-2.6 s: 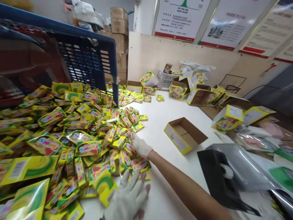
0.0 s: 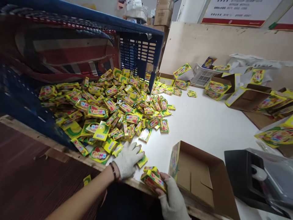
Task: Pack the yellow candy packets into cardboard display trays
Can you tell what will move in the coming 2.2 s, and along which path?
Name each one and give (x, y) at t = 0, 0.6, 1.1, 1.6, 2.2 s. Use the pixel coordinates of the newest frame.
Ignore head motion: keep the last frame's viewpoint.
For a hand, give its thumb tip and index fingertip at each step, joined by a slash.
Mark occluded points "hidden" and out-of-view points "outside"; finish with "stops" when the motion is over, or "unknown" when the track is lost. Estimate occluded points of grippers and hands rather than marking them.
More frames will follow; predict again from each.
bunch of yellow candy packets: (154, 180) (151, 168) (144, 178) (138, 170) (143, 172)
yellow candy packet: (141, 161) (124, 165) hidden hidden hidden
left hand: (135, 163)/(144, 155) (127, 166)/(132, 157) unknown
right hand: (158, 186)/(159, 173) (152, 169)/(158, 160) (151, 183)/(148, 164) (143, 181)/(139, 165) (154, 180)/(146, 173)

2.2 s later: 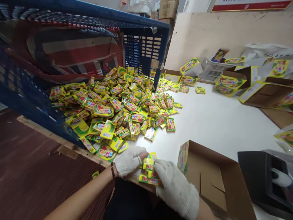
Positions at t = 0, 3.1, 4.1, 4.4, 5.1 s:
cardboard display tray: (213, 180) (210, 176) (201, 176) stops
bunch of yellow candy packets: (149, 171) (196, 162) (182, 161) (180, 160) (178, 161)
left hand: (146, 157)/(146, 162) (187, 192)/(195, 190) (181, 199)/(184, 198) (181, 199)/(183, 198) (177, 199)/(181, 199)
right hand: (161, 179)/(153, 172) (201, 163)/(197, 158) (186, 159)/(185, 152) (185, 159)/(184, 160) (181, 168)/(179, 166)

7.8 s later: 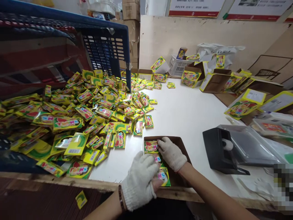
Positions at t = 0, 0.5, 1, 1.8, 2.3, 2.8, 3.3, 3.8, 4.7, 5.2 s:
cardboard display tray: (168, 163) (168, 163) (168, 163) (168, 163) (167, 160) (162, 160) (165, 162) stops
yellow candy packet: (120, 140) (122, 141) (174, 153) (154, 151) (155, 150) (176, 176) (168, 176) (174, 177) stops
yellow candy packet: hidden hidden hidden (127, 134) (127, 134) (127, 134) (129, 133) (130, 139) (171, 160) (174, 161)
yellow candy packet: hidden hidden hidden hidden hidden hidden hidden hidden (101, 127) (149, 144)
left hand: (162, 178)/(159, 172) (126, 145)/(124, 131) (108, 142)/(108, 138) (166, 186)/(161, 182) (160, 188)/(164, 187) (147, 186)/(155, 180) (130, 141)/(130, 136) (126, 146)/(125, 140) (102, 126)/(96, 132) (145, 143)/(140, 136)
right hand: (159, 146)/(157, 144) (150, 147)/(148, 141) (182, 151)/(177, 147) (163, 157)/(156, 145) (159, 156)/(157, 147) (175, 176)/(177, 174) (177, 180)/(169, 178) (147, 149)/(144, 150) (177, 163)/(167, 157) (176, 161)/(170, 157)

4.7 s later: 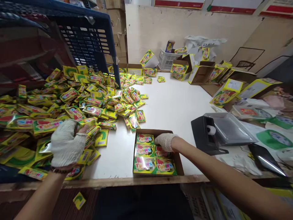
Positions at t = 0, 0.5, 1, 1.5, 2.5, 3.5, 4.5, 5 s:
yellow candy packet: (88, 126) (140, 138) (147, 138) (161, 125) (162, 134) (159, 142) hidden hidden
yellow candy packet: hidden hidden (67, 146) (67, 146) (67, 146) (67, 146) (141, 143) (162, 151)
left hand: (89, 125)/(83, 132) (135, 137)/(131, 132) (143, 139)/(139, 131) (154, 131)/(151, 124) (160, 153)/(159, 147) (161, 161)/(158, 157) (131, 146)/(133, 137) (86, 143)/(83, 142)
right hand: (168, 153)/(159, 149) (167, 151)/(161, 149) (160, 136)/(157, 135) (162, 131)/(162, 130) (170, 136)/(167, 132) (162, 145)/(158, 143) (139, 142)/(138, 139) (164, 154)/(160, 150)

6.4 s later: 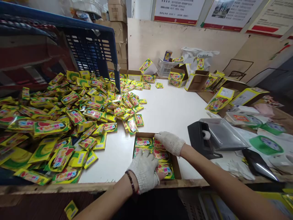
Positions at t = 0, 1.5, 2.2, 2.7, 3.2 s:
yellow candy packet: hidden (133, 151) (142, 153) (138, 158) (138, 158)
yellow candy packet: hidden (62, 167) (88, 158) (118, 146) (144, 141)
left hand: (165, 173)/(156, 165) (126, 154)/(130, 147) (79, 159)/(76, 158) (110, 144)/(113, 138) (112, 151)/(111, 147)
right hand: (161, 141)/(157, 139) (145, 153)/(142, 141) (143, 149)/(142, 150) (132, 152)/(132, 142) (146, 135)/(143, 134)

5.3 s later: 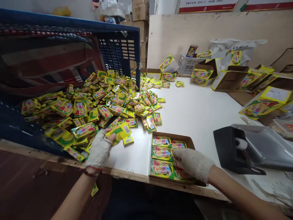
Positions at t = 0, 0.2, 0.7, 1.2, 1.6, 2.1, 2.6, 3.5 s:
yellow candy packet: (119, 133) (153, 145) (183, 147) (178, 152) (184, 154) (184, 154) hidden hidden
yellow candy packet: hidden hidden hidden hidden (172, 127) (180, 141) (178, 140) (177, 143)
left hand: (117, 132)/(114, 129) (147, 140)/(148, 137) (147, 139)/(143, 137) unknown
right hand: (175, 161)/(176, 163) (158, 152)/(153, 136) (189, 146)/(180, 143) (180, 153)/(180, 152) (176, 134)/(169, 128) (188, 139)/(184, 138) (186, 138)/(183, 138) (186, 146)/(179, 144)

